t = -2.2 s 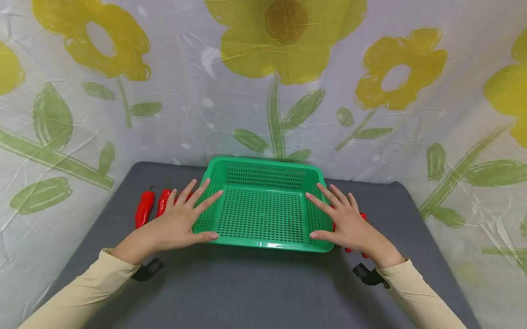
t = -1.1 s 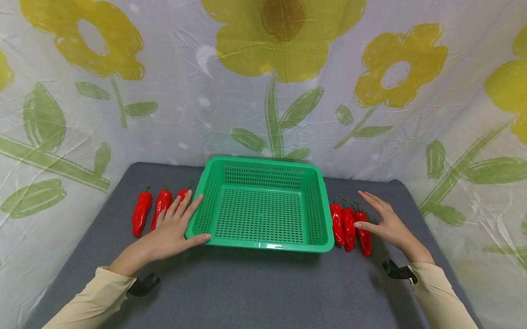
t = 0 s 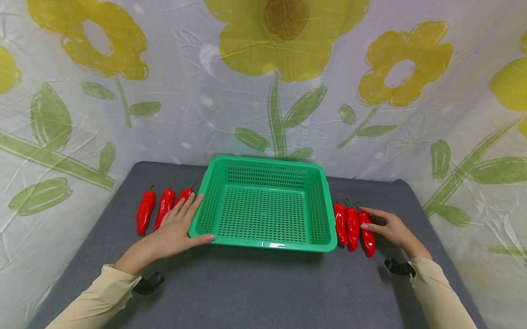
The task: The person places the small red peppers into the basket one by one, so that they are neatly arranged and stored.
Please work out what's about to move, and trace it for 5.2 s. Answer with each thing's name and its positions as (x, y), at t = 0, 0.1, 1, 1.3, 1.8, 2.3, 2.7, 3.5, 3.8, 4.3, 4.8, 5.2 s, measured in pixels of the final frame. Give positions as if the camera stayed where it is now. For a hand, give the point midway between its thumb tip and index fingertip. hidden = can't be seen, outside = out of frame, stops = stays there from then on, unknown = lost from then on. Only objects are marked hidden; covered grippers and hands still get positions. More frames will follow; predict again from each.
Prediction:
small red pepper: (367, 233) (367, 233) (367, 233) (368, 235) (370, 235) (371, 234) (370, 233) (368, 232) (369, 231) (366, 223) (361, 218) (357, 214)
right hand: (356, 216) (356, 216) (356, 217) (356, 217) (358, 217) (358, 216) (358, 215) (359, 217) (360, 215) (356, 207) (351, 202) (348, 198)

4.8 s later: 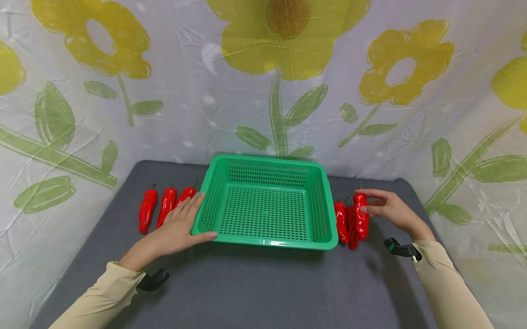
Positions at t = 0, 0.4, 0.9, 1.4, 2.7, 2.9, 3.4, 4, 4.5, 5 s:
small red pepper: (361, 217) (358, 212) (352, 207) (346, 202) (321, 195) (317, 195) (306, 196) (292, 197) (280, 197) (269, 198)
right hand: (352, 201) (349, 196) (344, 191) (338, 186) (313, 179) (308, 179) (297, 178) (283, 181) (271, 182) (261, 183)

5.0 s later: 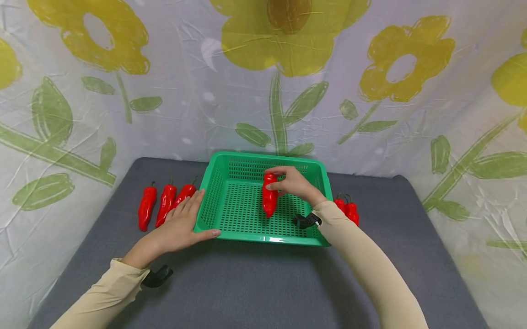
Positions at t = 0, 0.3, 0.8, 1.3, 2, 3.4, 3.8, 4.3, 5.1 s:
small red pepper: (269, 196) (264, 197) (254, 200) (247, 201) (238, 205) (227, 205) stops
right hand: (261, 180) (255, 182) (245, 186) (239, 187) (229, 191) (220, 189) (219, 189) (219, 189) (223, 186)

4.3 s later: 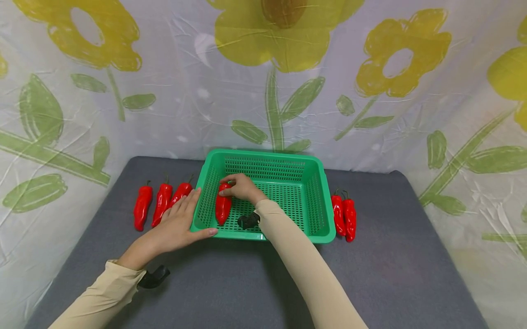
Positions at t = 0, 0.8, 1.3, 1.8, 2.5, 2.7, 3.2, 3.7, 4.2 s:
right hand: (215, 187) (220, 185) (225, 181) (236, 178) (260, 174) (270, 172) (288, 173) (304, 172) (321, 178)

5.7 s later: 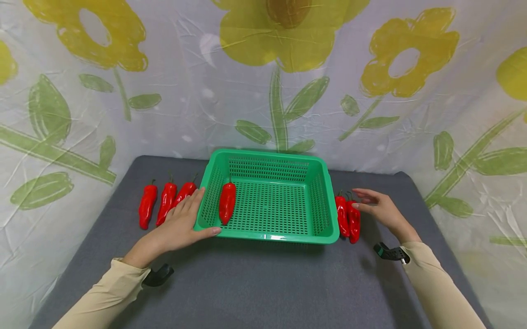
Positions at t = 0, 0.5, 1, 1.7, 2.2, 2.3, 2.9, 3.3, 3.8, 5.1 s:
small red pepper: (354, 221) (354, 221) (354, 221) (353, 221) (354, 222) (354, 222) (354, 221) (355, 221) (356, 220) (355, 203)
right hand: (347, 197) (348, 203) (346, 205) (345, 206) (346, 207) (346, 207) (348, 206) (348, 206) (349, 205) (347, 186)

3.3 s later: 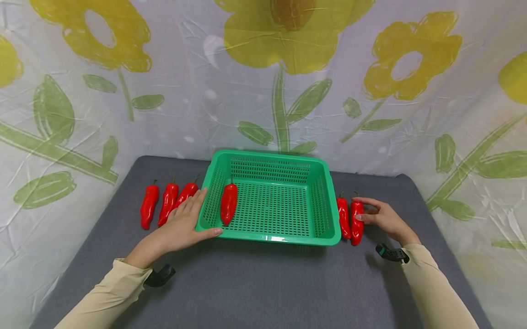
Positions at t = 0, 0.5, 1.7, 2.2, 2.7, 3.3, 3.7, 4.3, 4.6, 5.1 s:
small red pepper: (357, 223) (358, 222) (358, 204) (349, 191) (334, 182) (316, 180) (305, 182) (293, 189) (288, 191) (280, 194)
right hand: (349, 208) (350, 207) (349, 188) (340, 176) (325, 167) (307, 165) (296, 167) (284, 174) (280, 176) (272, 179)

